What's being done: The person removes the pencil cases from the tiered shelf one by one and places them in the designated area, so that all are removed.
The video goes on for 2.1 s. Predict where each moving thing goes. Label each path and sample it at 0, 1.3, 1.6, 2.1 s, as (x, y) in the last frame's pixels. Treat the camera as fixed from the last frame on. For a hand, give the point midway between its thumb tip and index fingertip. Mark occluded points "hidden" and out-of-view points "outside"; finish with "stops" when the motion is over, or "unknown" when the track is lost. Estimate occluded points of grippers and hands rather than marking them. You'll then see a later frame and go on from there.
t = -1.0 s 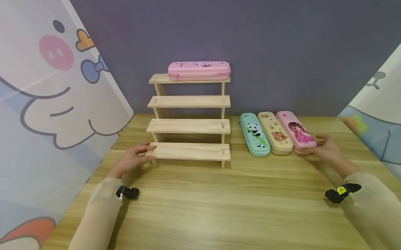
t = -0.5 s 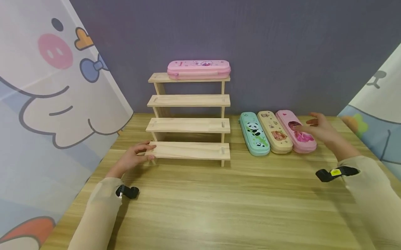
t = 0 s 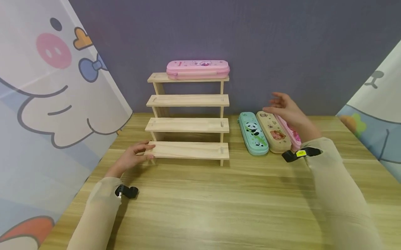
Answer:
right hand: (272, 98) (228, 65) (225, 64) (222, 62)

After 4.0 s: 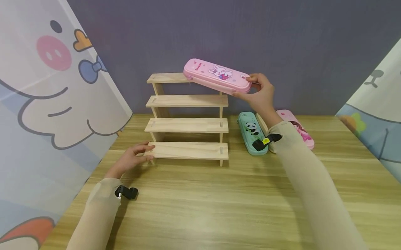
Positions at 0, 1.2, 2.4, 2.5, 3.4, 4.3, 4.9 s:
pink bunny pencil case: (217, 76) (268, 88) (321, 106) (323, 107) (327, 121) (320, 128) (317, 129)
right hand: (241, 84) (293, 103) (343, 123) (345, 124) (346, 132) (337, 138) (334, 142)

